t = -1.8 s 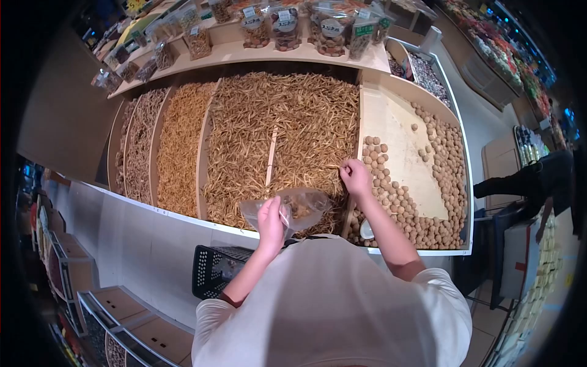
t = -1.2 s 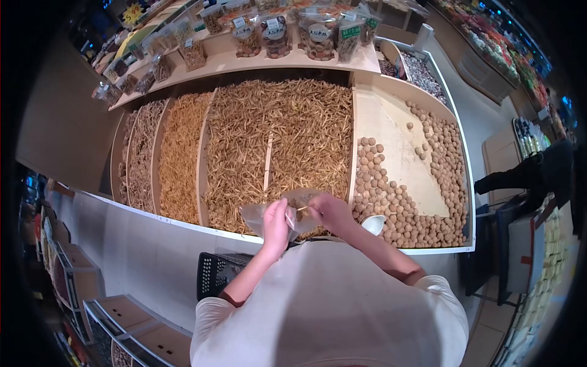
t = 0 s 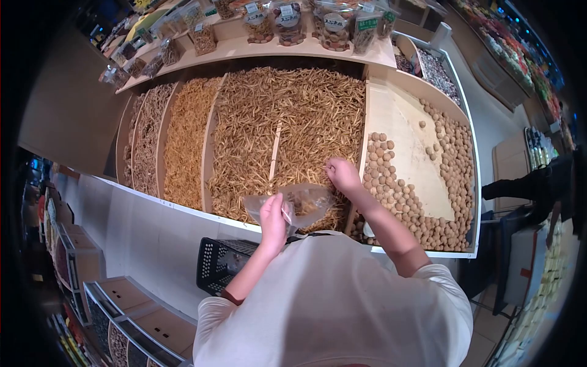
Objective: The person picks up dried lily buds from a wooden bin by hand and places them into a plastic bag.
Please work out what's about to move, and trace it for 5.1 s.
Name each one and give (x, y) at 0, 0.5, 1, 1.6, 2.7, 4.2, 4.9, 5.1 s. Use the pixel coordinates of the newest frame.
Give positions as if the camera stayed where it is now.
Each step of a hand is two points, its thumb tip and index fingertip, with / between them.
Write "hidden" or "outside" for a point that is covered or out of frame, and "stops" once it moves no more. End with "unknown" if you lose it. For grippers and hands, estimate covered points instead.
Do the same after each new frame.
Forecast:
dried lily bud: (326, 166) (346, 190) hidden hidden hidden hidden hidden hidden
left hand: (280, 195)/(282, 206) (289, 191)/(291, 204) (283, 195)/(286, 205) (276, 195)/(282, 204) (285, 191)/(287, 202) (283, 182)/(284, 196) stops
right hand: (329, 170)/(329, 169) (354, 192)/(355, 191) (339, 183)/(341, 180) (318, 146)/(316, 140) (326, 198)/(327, 193) (353, 184)/(354, 183) (340, 167)/(341, 162) (331, 157)/(331, 153)

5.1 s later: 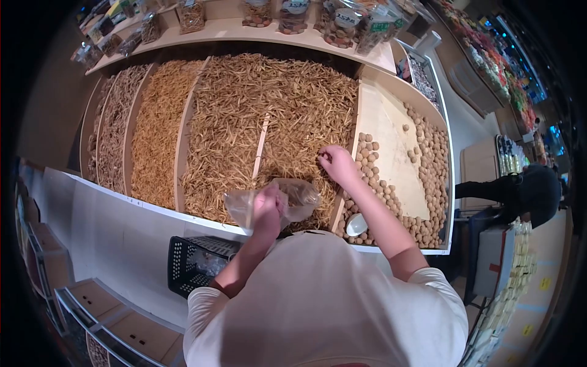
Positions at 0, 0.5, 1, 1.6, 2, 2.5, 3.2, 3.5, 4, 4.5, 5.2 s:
dried lily bud: hidden (327, 157) (331, 184) hidden hidden hidden hidden hidden hidden hidden hidden
dried lily bud: hidden hidden hidden hidden hidden (340, 182) (300, 197) hidden hidden hidden hidden
right hand: (323, 157)/(323, 153) (331, 157)/(332, 157) (339, 188)/(340, 186) (337, 179)/(339, 177) (329, 174)/(333, 172) (343, 182)/(346, 180) (309, 199)/(307, 192) (338, 174)/(341, 171) (314, 162)/(315, 157) (342, 182)/(341, 181) (322, 187)/(324, 180)

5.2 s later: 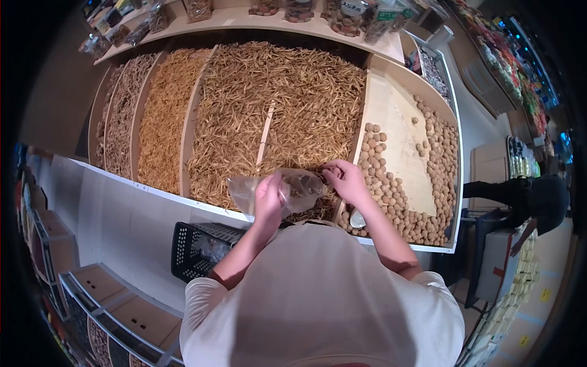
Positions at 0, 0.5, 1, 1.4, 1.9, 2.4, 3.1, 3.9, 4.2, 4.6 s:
dried lily bud: hidden hidden (313, 155) (342, 168) (317, 174) hidden hidden hidden hidden hidden
right hand: (325, 175)/(327, 168) (327, 161)/(329, 155) (315, 156)/(317, 154) (350, 168)/(351, 168) (319, 183)/(320, 177) (332, 168)/(334, 161) (354, 161)/(356, 158) (339, 179)/(341, 175) (331, 169)/(333, 168) (319, 167)/(319, 167)

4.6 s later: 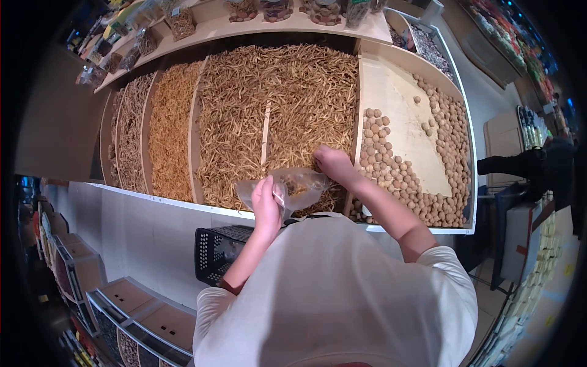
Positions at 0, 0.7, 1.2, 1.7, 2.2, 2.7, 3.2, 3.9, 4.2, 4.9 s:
dried lily bud: hidden hidden hidden hidden (324, 156) (323, 190) hidden hidden hidden hidden
dried lily bud: hidden hidden hidden hidden hidden hidden hidden hidden (333, 149) (312, 175)
left hand: (268, 175)/(272, 189) (281, 174)/(283, 188) (275, 178)/(279, 191) (276, 181)/(282, 185) (268, 181)/(274, 192) (277, 177)/(281, 190) (270, 181)/(274, 192) (266, 182)/(272, 193) (267, 180)/(272, 193) (270, 179)/(275, 192)
right hand: (321, 160)/(321, 159) (340, 177)/(341, 173) (339, 166)/(341, 160) (322, 157)/(325, 154) (330, 155)/(333, 155) (338, 189)/(339, 185) (327, 155)/(329, 151) (304, 136)/(305, 136) (339, 150)/(341, 151) (315, 181)/(317, 176)

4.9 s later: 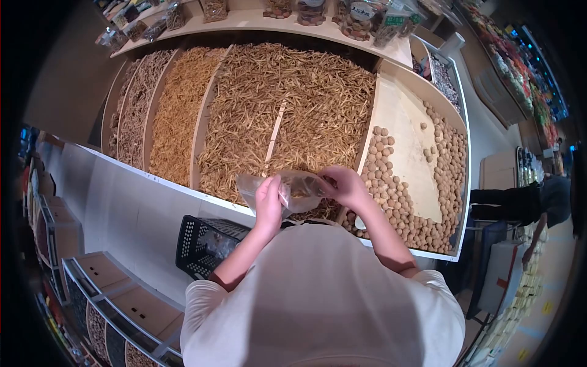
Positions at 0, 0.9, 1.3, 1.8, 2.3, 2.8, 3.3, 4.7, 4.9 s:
right hand: (319, 186)/(321, 181) (315, 147)/(316, 145) (318, 147)/(321, 146) (323, 148)/(324, 148) (354, 165)/(356, 165) (341, 166)/(341, 167) (341, 163)/(341, 163) (335, 166)/(337, 163) (327, 150)/(330, 147)

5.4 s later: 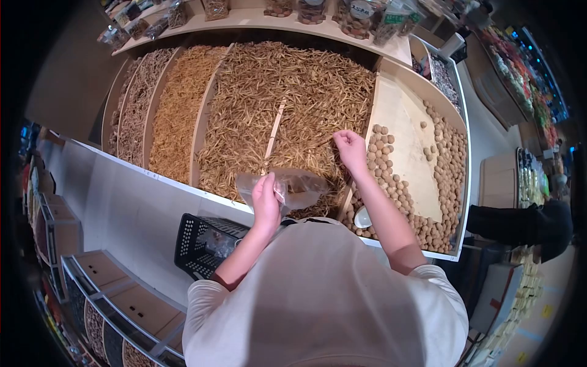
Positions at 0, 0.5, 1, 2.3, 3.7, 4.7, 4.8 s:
dried lily bud: (329, 138) (316, 177) hidden hidden hidden hidden hidden
dried lily bud: hidden hidden hidden hidden hidden (327, 161) (319, 171)
right hand: (334, 135)/(334, 138) (326, 175)/(324, 176) (331, 153)/(331, 151) (327, 147)/(328, 144) (326, 148)/(328, 146) (333, 161)/(336, 164) (325, 172)/(327, 174)

